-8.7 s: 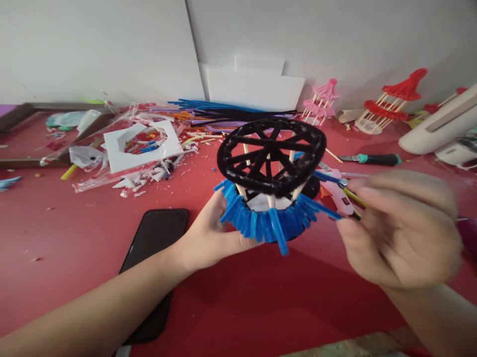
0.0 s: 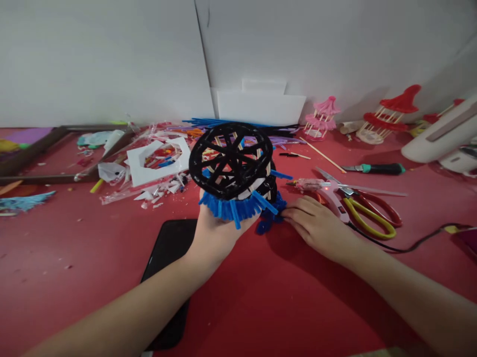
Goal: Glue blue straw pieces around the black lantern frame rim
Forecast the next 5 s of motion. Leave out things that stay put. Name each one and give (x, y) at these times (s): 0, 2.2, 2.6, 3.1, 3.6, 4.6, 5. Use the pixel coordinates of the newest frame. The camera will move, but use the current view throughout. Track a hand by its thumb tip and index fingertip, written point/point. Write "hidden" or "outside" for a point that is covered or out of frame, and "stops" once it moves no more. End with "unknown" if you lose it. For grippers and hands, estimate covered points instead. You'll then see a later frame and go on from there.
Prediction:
black lantern frame with blue fringe: (234, 174) (250, 179) (262, 183) (269, 188) (271, 188) (242, 172) (241, 173)
short blue straw piece: hidden (308, 214) (299, 207) (297, 214) hidden hidden hidden
left hand: (266, 208)/(250, 194) (269, 217)/(241, 181) (277, 223)/(251, 191) (276, 230)/(246, 185) (274, 231)/(246, 184) (267, 209)/(244, 195) (268, 211)/(242, 194)
right hand: (288, 218)/(280, 218) (306, 214)/(302, 212) (302, 216)/(300, 211) (303, 218)/(298, 221) (303, 219)/(296, 222) (291, 220)/(282, 224) (290, 222)/(279, 223)

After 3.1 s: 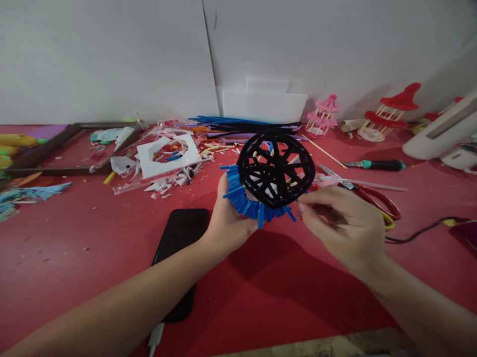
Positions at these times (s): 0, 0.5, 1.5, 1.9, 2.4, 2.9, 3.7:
black lantern frame with blue fringe: (271, 178) (273, 177) (246, 162) (245, 163) (257, 168) (270, 174) (272, 174)
short blue straw piece: hidden hidden hidden hidden (285, 214) (300, 201) (300, 204)
left hand: (278, 216)/(249, 175) (276, 217)/(249, 173) (270, 196)/(247, 184) (270, 198)/(246, 184) unknown
right hand: (303, 204)/(299, 206) (303, 205)/(297, 207) (292, 211)/(284, 215) (291, 213)/(281, 214) (296, 213)/(288, 220) (313, 211)/(301, 206) (305, 208)/(307, 205)

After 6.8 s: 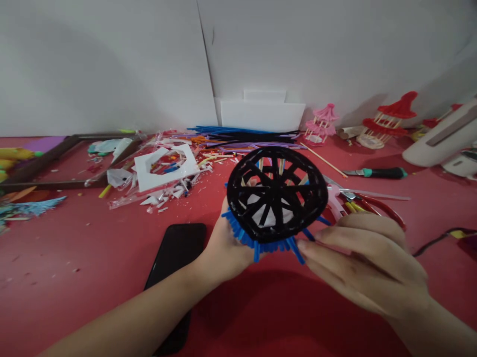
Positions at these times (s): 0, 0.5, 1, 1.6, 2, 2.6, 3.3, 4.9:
left hand: (294, 253)/(268, 226) (291, 254)/(276, 235) (301, 251)/(286, 233) (289, 250)/(267, 222) (295, 252)/(271, 225) (305, 257)/(272, 230) unknown
right hand: (312, 241)/(304, 252) (314, 228)/(311, 240) (310, 232)/(314, 250) (314, 233)/(311, 246) (305, 237)/(304, 246) (305, 240)/(303, 252) (353, 209)/(349, 215) (318, 214)/(320, 221)

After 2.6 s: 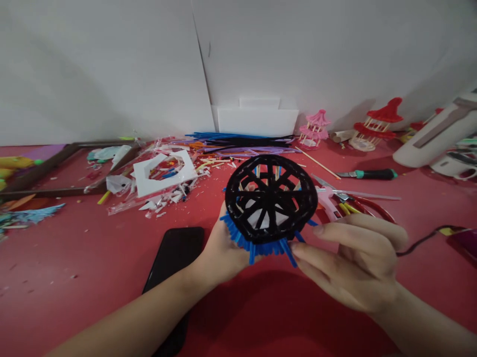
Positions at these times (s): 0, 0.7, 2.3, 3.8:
right hand: (298, 241)/(296, 251) (342, 210)/(338, 215) (310, 216)/(312, 222) (314, 227)/(312, 228)

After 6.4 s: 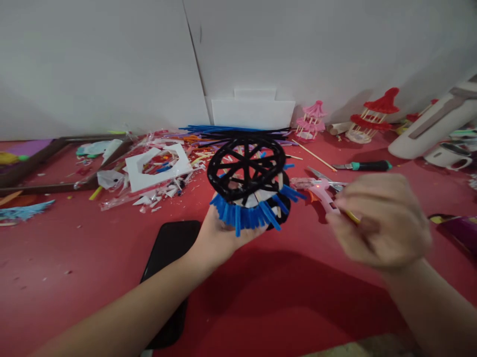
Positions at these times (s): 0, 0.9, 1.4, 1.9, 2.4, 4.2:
black lantern frame with blue fringe: (248, 183) (225, 173) (220, 175) (224, 177) stops
pink hot glue gun: (320, 190) (352, 162) (341, 213) (330, 207) (328, 206) hidden
left hand: (268, 217)/(251, 200) (258, 205)/(245, 184) (254, 208)/(236, 207) (253, 207)/(234, 205) (255, 208)/(235, 207) (251, 210)/(227, 196)
right hand: (324, 209)/(325, 212) (325, 180)/(325, 188) (308, 223)/(303, 212) (313, 220)/(316, 222) (317, 220)/(320, 222) unknown

